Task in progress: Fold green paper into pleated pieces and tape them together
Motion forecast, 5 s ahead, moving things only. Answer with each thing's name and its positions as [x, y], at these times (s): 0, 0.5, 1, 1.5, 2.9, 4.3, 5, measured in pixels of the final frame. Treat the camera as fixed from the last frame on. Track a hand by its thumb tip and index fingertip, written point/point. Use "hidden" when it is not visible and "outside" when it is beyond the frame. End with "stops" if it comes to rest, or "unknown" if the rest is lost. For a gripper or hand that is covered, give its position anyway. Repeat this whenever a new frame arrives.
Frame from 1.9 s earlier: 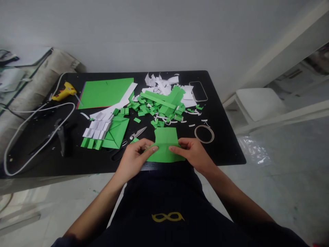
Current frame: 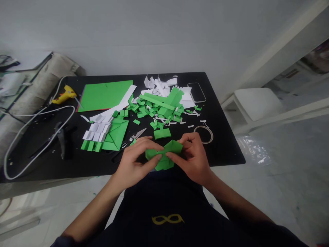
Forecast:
left hand: [161, 154]/[162, 152] [162, 153]/[164, 149] [162, 150]/[163, 150] [161, 152]/[160, 155] [150, 153]/[162, 155] [161, 148]/[157, 149] [161, 147]/[156, 155]
right hand: [167, 154]/[179, 144] [166, 155]/[169, 148] [167, 151]/[165, 152] [170, 149]/[171, 151] [174, 141]/[169, 146] [158, 161]/[162, 155] [157, 159]/[159, 149]

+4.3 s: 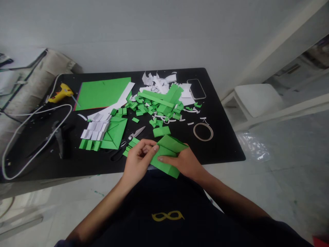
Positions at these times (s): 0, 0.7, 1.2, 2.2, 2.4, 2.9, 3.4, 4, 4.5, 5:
creased green paper sheet: [166, 154] [168, 154] [169, 154] [167, 149] [167, 147] [162, 144] [158, 158] [157, 164] stops
left hand: [160, 146]/[157, 148] [161, 146]/[156, 153] [161, 145]/[156, 154] [158, 144]/[154, 153] [159, 144]/[156, 152] [159, 151]/[154, 159] [155, 150]/[155, 143] [157, 151]/[159, 151] [156, 155]/[160, 156] [158, 154]/[157, 156]
right hand: [158, 159]/[162, 153] [156, 157]/[158, 147] [159, 160]/[160, 148] [158, 160]/[160, 149] [159, 159]/[161, 147] [166, 148]/[171, 143] [162, 154]/[163, 147] [168, 151]/[163, 150] [161, 153]/[162, 150] [161, 154]/[161, 152]

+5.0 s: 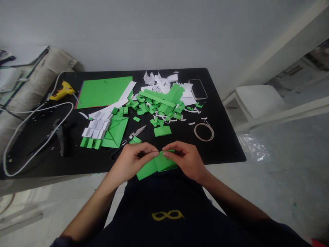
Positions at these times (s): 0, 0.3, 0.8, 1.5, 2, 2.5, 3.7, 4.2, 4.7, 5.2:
creased green paper sheet: [157, 164] [157, 164] [158, 163] [158, 163] [158, 164] [158, 167] [156, 167] [156, 165] [162, 155] [164, 157]
left hand: [158, 153]/[158, 155] [158, 154]/[158, 154] [159, 155]/[160, 153] [158, 153]/[158, 155] [157, 154]/[157, 156] [158, 153]/[157, 157] [157, 153]/[156, 156] [156, 150]/[155, 153] [157, 145]/[155, 148] [160, 148]/[156, 146]
right hand: [162, 154]/[162, 152] [162, 153]/[162, 150] [160, 153]/[160, 153] [161, 152]/[159, 153] [163, 150]/[162, 156] [163, 149]/[163, 158] [167, 149]/[167, 148] [169, 146]/[170, 149] [165, 149]/[168, 145] [166, 150]/[167, 147]

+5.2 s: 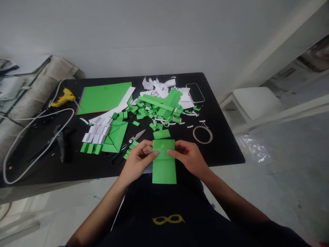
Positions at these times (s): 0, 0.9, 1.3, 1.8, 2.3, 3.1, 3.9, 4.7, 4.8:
creased green paper sheet: [164, 161] [166, 168] [164, 169] [162, 165] [162, 169] [160, 167] stops
left hand: [160, 152]/[156, 150] [153, 154]/[162, 155] [158, 156]/[161, 157] [158, 151]/[159, 154] [159, 152]/[159, 155] [153, 149]/[152, 157] [158, 151]/[157, 156] [154, 149]/[153, 157] [154, 148]/[154, 155]
right hand: [165, 153]/[166, 150] [171, 153]/[166, 153] [166, 153]/[166, 152] [164, 155]/[165, 150] [162, 153]/[163, 154] [164, 152]/[167, 155] [162, 154]/[164, 157] [163, 152]/[165, 155] [164, 152]/[166, 156]

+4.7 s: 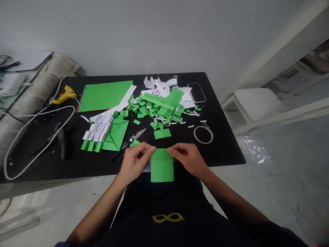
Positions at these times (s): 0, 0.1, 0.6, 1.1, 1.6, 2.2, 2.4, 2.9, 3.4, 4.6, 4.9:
creased green paper sheet: [162, 165] [163, 165] [160, 163] [164, 161] [165, 160] [159, 147] [159, 147] [160, 154] [164, 158] [163, 162] [144, 160]
left hand: [155, 148]/[153, 156] [155, 147]/[154, 153] [161, 155]/[163, 146] [158, 151]/[159, 146] [153, 146]/[155, 145] [151, 146]/[154, 147] [150, 146]/[152, 147] [152, 147]/[157, 144] [161, 154]/[162, 143] [155, 147]/[152, 138] [152, 153]/[148, 154]
right hand: [164, 151]/[165, 155] [165, 151]/[167, 155] [164, 154]/[162, 144] [164, 158]/[163, 142] [165, 153]/[163, 147] [171, 149]/[168, 146] [168, 150]/[166, 140] [166, 150]/[160, 143] [165, 151]/[164, 158] [167, 151]/[164, 153] [171, 144]/[163, 147]

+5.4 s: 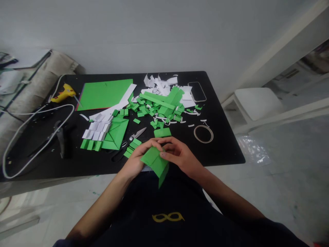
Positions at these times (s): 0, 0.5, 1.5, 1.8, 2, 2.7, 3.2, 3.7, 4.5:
creased green paper sheet: [156, 163] [164, 145] [162, 146] [162, 145] [161, 147] [160, 154] [158, 158] [156, 160] [160, 160]
left hand: [159, 152]/[161, 151] [157, 148]/[155, 139] [157, 153]/[157, 140] [156, 152]/[158, 140] [155, 152]/[159, 140] [156, 152]/[162, 148] [156, 146]/[160, 147] [153, 146]/[156, 147] [157, 157]/[150, 161]
right hand: [159, 154]/[158, 142] [168, 143]/[169, 136] [172, 142]/[171, 128] [173, 143]/[171, 127] [171, 142]/[172, 130] [166, 147]/[168, 137] [166, 154]/[162, 141] [162, 154]/[161, 144] [164, 147]/[162, 142]

